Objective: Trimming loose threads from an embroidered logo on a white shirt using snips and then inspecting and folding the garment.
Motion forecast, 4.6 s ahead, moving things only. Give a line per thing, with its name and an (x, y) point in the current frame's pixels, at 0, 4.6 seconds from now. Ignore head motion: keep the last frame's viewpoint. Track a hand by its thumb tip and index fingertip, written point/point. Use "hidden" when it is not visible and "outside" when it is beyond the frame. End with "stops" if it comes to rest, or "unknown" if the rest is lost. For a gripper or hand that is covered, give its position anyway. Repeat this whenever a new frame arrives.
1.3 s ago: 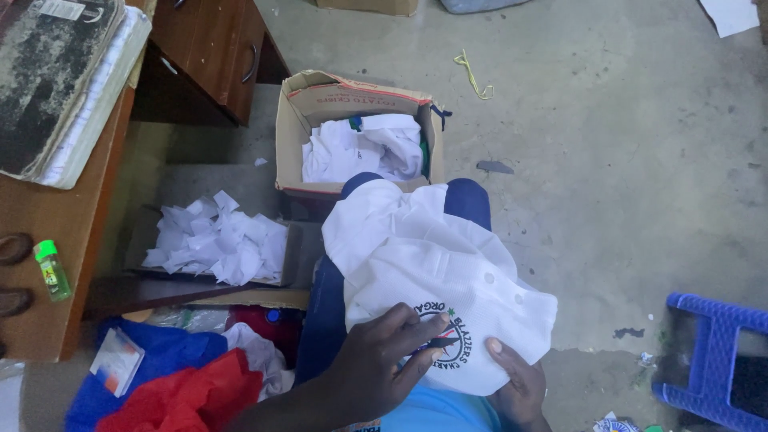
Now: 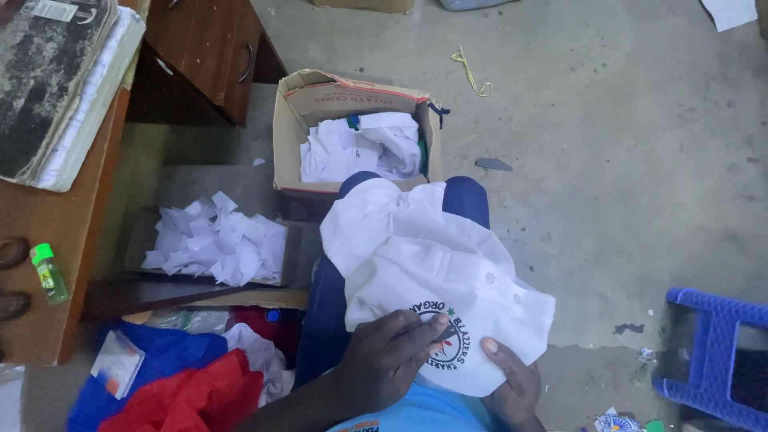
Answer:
purple thread snips: (422, 348) (407, 307)
left hand: (432, 348)/(444, 320) (416, 329)/(427, 311)

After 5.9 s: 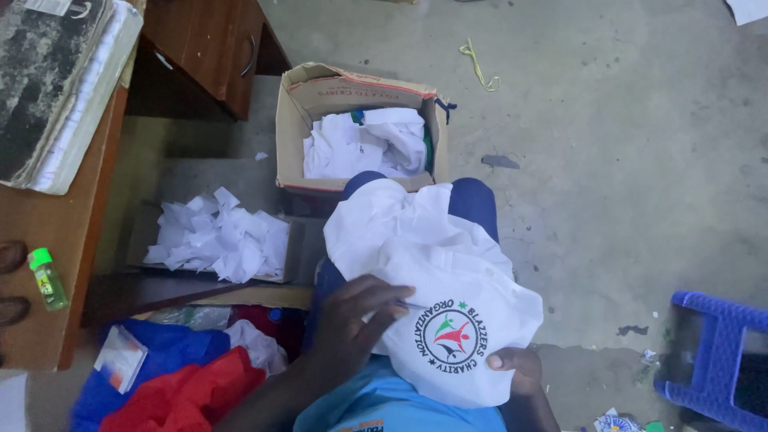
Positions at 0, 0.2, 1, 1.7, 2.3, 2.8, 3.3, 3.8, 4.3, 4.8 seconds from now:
purple thread snips: (425, 323) (427, 325) (413, 340) (400, 342) (431, 373) (433, 372) (436, 372) (437, 368) (438, 368) (444, 359)
left hand: (399, 312)/(411, 291) (435, 350)/(448, 317) (424, 357)/(422, 322) (422, 358)/(417, 317) (440, 384)/(443, 342) (437, 385)/(442, 340) (440, 385)/(445, 341) (439, 381)/(446, 338) (438, 380)/(447, 337) (438, 368)/(447, 336)

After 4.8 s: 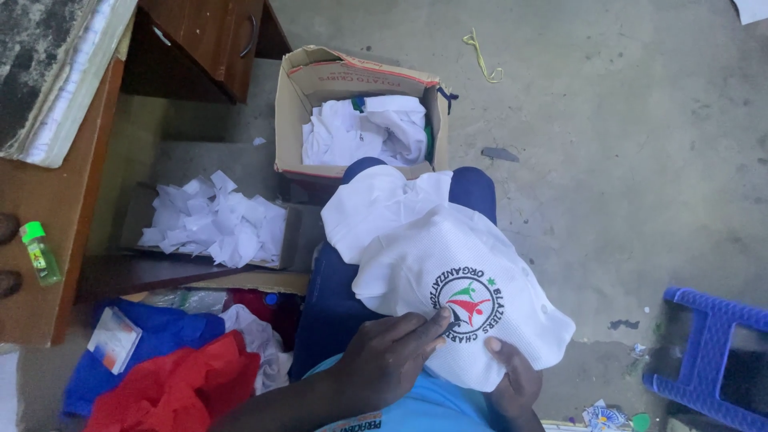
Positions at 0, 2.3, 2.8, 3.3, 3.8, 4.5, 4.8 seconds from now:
purple thread snips: (442, 336) hidden (315, 51) hidden hidden (441, 309) (436, 304)
white shirt with embroidered logo: (392, 126) (374, 105) outside (417, 270) (421, 283) (436, 279) (434, 276)
left hand: (435, 344)/(446, 313) (368, 99)/(366, 107) (343, 62)/(347, 58) (464, 417)/(481, 420) (454, 335)/(476, 315) (440, 328)/(455, 297) (436, 323)/(457, 298)

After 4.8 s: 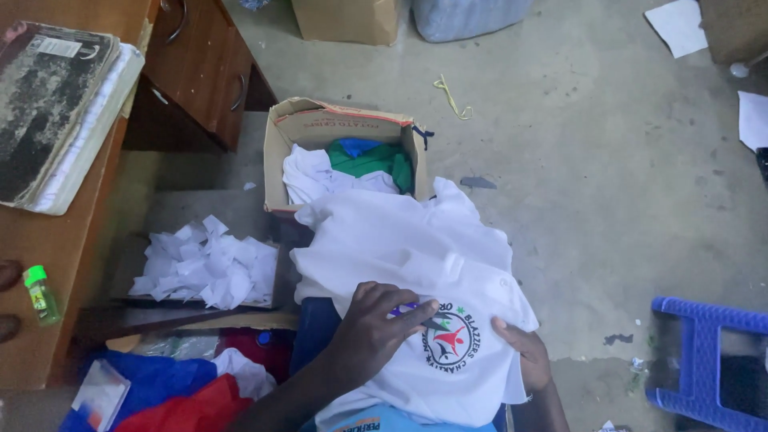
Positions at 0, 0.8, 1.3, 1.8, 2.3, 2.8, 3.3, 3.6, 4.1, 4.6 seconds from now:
purple thread snips: (418, 314) (419, 321) (413, 310) (424, 310) (426, 323) (424, 325) (427, 328) (426, 328) (437, 373) (450, 390)
left hand: (419, 335)/(436, 307) (418, 342)/(434, 314) (414, 324)/(427, 303) (427, 326)/(436, 301) (425, 337)/(436, 314) (424, 342)/(436, 317) (429, 346)/(442, 321) (429, 343)/(444, 326) (435, 393)/(451, 362) (449, 406)/(470, 384)
right hand: (503, 329)/(485, 319) (495, 356)/(492, 329) (489, 356)/(482, 331) (489, 359)/(477, 333) (487, 359)/(475, 331) (486, 357)/(475, 332) (483, 357)/(475, 330) (486, 362)/(477, 335) (476, 372)/(465, 329) (485, 326)/(476, 301)

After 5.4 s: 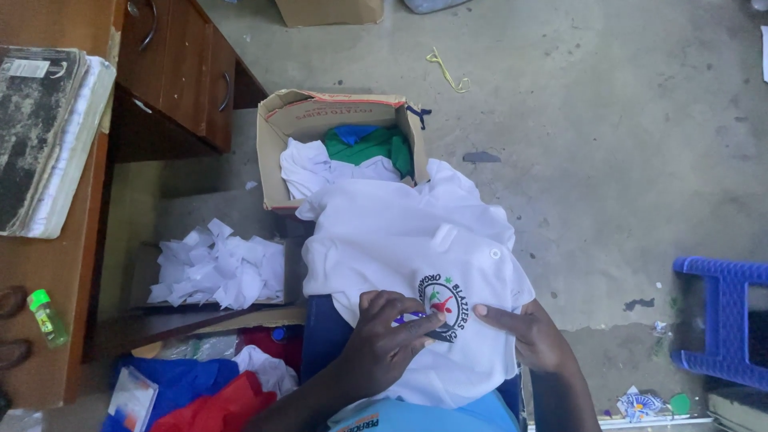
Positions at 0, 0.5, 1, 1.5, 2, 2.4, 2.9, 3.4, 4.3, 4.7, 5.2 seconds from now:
purple thread snips: (415, 319) (413, 316) (415, 316) (419, 309) (455, 383) (420, 344) (401, 348) (414, 340) (414, 339) (420, 334) (414, 335)
left hand: (425, 344)/(441, 321) (429, 336)/(438, 325) (431, 332)/(440, 325) (431, 324)/(436, 295) (449, 394)/(468, 378) (429, 361)/(429, 327) (410, 363)/(422, 330) (422, 348)/(421, 313) (424, 349)/(423, 313) (422, 348)/(428, 317) (419, 349)/(416, 317)
right hand: (484, 314)/(472, 287) (481, 318)/(468, 284) (477, 320)/(464, 286) (463, 347)/(460, 306) (484, 311)/(468, 291) (469, 309)/(453, 287) (480, 288)/(472, 262) (468, 289)/(471, 262) (470, 293)/(468, 271) (473, 291)/(463, 274) (468, 300)/(458, 276)

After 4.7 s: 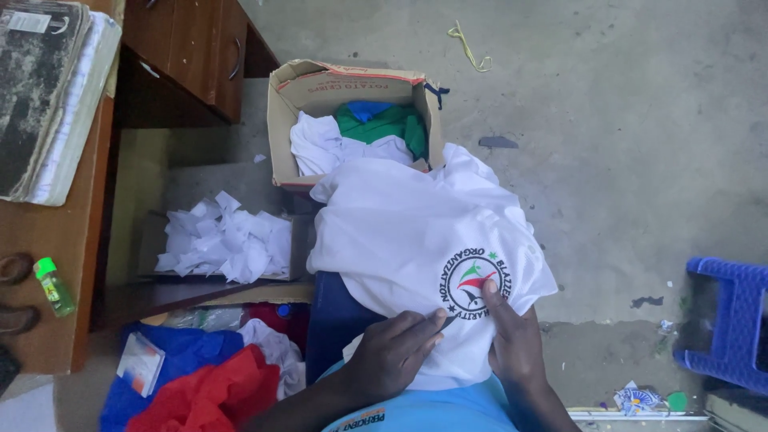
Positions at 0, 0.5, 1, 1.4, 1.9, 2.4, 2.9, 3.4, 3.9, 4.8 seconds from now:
purple thread snips: (434, 328) (428, 328) (422, 327) (422, 326) (423, 329) (419, 333) (415, 329) (422, 321) (413, 323) (405, 291)
left hand: (435, 341)/(443, 311) (432, 342)/(431, 311) (426, 338)/(425, 308) (425, 336)/(424, 309) (425, 340)/(425, 306) (428, 342)/(426, 308) (420, 338)/(426, 307) (425, 335)/(426, 306) (418, 333)/(417, 300) (424, 308)/(429, 278)
right hand: (491, 286)/(481, 268) (485, 295)/(474, 269) (486, 299)/(470, 271) (485, 295)/(467, 272) (488, 299)/(468, 276) (486, 297)/(468, 270) (486, 299)/(463, 279) (484, 301)/(462, 284) (485, 312)/(465, 296) (472, 333)/(461, 308)

